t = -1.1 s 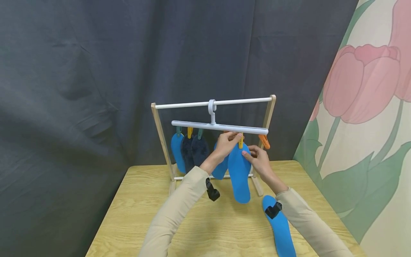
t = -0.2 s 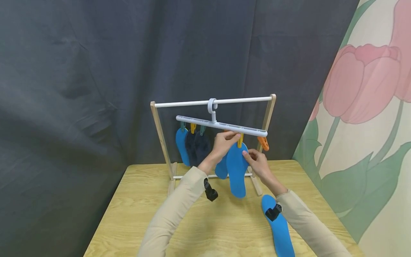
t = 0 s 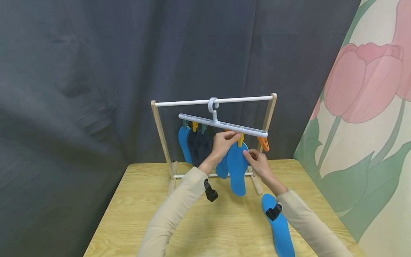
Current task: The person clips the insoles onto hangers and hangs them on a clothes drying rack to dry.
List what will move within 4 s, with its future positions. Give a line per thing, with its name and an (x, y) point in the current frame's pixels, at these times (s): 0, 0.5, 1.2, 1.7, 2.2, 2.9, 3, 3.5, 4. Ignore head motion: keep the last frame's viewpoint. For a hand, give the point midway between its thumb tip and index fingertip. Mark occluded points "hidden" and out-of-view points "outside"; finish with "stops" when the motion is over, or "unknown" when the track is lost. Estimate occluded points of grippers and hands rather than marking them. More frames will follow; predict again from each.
left hand: (245, 134) (242, 134) (259, 140) (265, 139) (266, 139) (268, 137) (268, 137) (268, 137) (267, 140)
right hand: (249, 153) (247, 156) (247, 164) (247, 174) (254, 185) (273, 199) (274, 201) (275, 205) (275, 205)

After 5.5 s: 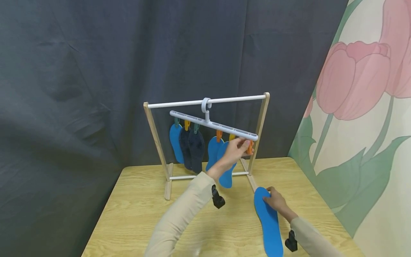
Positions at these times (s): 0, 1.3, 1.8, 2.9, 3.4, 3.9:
blue insole: (269, 221) (252, 189) (250, 183) (250, 180) (250, 180) hidden
right hand: (271, 193) (260, 171) (258, 166) (258, 163) (258, 162) unknown

